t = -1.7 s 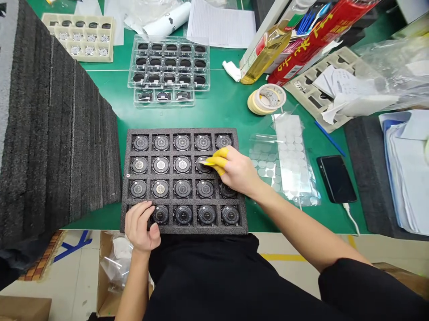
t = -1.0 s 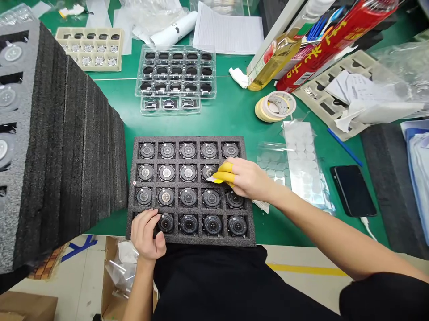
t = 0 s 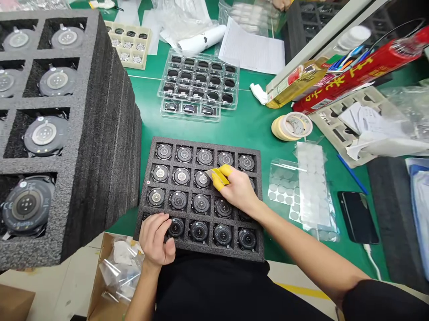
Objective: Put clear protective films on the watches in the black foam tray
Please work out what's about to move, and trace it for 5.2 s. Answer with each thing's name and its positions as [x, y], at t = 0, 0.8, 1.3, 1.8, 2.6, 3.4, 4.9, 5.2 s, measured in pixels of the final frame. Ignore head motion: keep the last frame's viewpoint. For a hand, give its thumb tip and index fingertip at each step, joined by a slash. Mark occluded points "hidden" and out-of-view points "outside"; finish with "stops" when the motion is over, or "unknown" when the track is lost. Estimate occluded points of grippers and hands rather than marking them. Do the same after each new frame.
small white folded wipe: [211, 174] [210, 177] [206, 180] [210, 179] [211, 178] [211, 178] [189, 163] [190, 155]
right hand: [212, 176]/[216, 182] [212, 177]/[218, 184] [212, 181]/[214, 188] [213, 181]/[215, 188] [213, 181]/[214, 188] [214, 180]/[215, 185] [194, 160]/[189, 165] [196, 152]/[191, 158]

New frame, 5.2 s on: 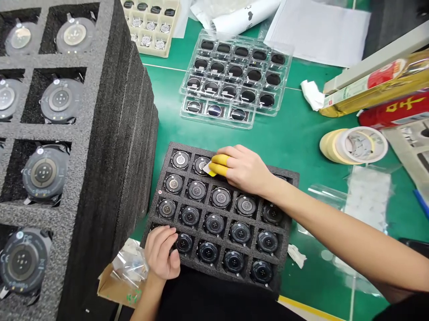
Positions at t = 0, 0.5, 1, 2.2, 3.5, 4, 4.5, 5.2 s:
small white folded wipe: [209, 169] [209, 167] [212, 170] [236, 169] [265, 189] [282, 221] [265, 267] [243, 295]
left hand: [173, 250]/[177, 236] [173, 250]/[177, 236] [173, 251]/[178, 240] [172, 244]/[178, 239] [168, 243]/[172, 239] [170, 243]/[174, 237] [180, 244]/[182, 241] [176, 244]/[180, 240]
right hand: [217, 167]/[209, 171] [214, 166]/[214, 170] [214, 169]/[216, 172] [236, 164]/[236, 163] [272, 189]/[265, 182] [292, 229]/[283, 218] [270, 271]/[270, 276] [259, 297]/[243, 302]

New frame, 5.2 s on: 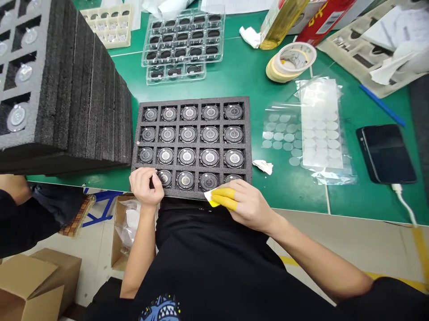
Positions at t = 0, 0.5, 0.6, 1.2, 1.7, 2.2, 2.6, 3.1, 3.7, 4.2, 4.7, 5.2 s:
small white folded wipe: [211, 197] [208, 163] [211, 170] [190, 158] [190, 163] [193, 163] [190, 161] [190, 160] [191, 160] [192, 162] [191, 163] [187, 162]
right hand: [225, 196]/[210, 200] [220, 163]/[209, 168] [222, 167]/[208, 171] [199, 157]/[187, 162] [199, 156]/[189, 165] [199, 154]/[190, 165] [200, 150]/[190, 163] [200, 149]/[190, 161] [200, 152]/[191, 163] [198, 155]/[193, 164] [198, 156]/[193, 163] [194, 156]/[190, 163]

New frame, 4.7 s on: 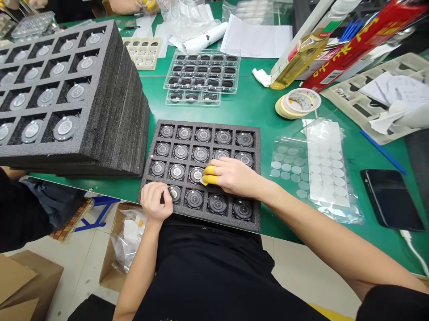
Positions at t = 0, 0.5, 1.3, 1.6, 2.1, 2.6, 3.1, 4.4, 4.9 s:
small white folded wipe: [203, 180] [199, 179] [254, 202] [245, 198] [249, 199] [263, 176] [254, 176] [254, 153] [246, 145]
left hand: [165, 190]/[169, 189] [165, 190]/[169, 189] [169, 184]/[170, 183] [166, 183]/[168, 181] [163, 181]/[165, 178] [165, 182]/[167, 181] [174, 184]/[177, 177] [171, 147]/[163, 133] [168, 143]/[163, 134]
right hand: [211, 175]/[204, 181] [207, 175]/[202, 180] [257, 199]/[253, 195] [245, 198]/[239, 194] [251, 202]/[243, 195] [269, 181]/[259, 177] [259, 178]/[254, 178] [256, 152]/[253, 157] [255, 146]/[242, 145]

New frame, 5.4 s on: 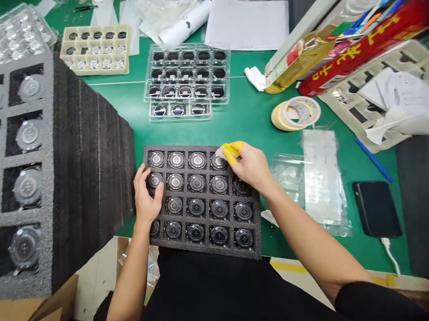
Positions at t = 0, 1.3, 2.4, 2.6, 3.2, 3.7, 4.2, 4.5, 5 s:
small white folded wipe: [221, 152] [202, 194] [201, 188] [201, 186] [199, 176] [197, 170] [176, 194] [177, 217] [176, 249]
left hand: [159, 183]/[150, 170] [168, 200]/[153, 180] [168, 200]/[153, 181] [168, 199]/[153, 180] [168, 199]/[152, 180] [168, 199]/[153, 180] [162, 202]/[153, 181] [157, 206]/[151, 182] [157, 209]/[150, 186]
right hand: [223, 152]/[223, 151] [211, 189]/[199, 194] unknown

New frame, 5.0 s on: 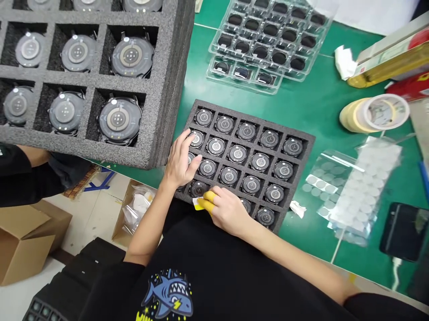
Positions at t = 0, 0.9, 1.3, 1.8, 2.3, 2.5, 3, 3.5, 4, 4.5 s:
small white folded wipe: [198, 203] [225, 203] [255, 206] [246, 217] [251, 202] [248, 201] [251, 193] [232, 182] stops
right hand: [205, 200]/[200, 203] [235, 206]/[225, 205] [255, 211]/[248, 208] [255, 220]/[246, 218] [256, 205]/[252, 204] [251, 203]/[248, 205] [264, 196]/[249, 191] [244, 183]/[232, 183] stops

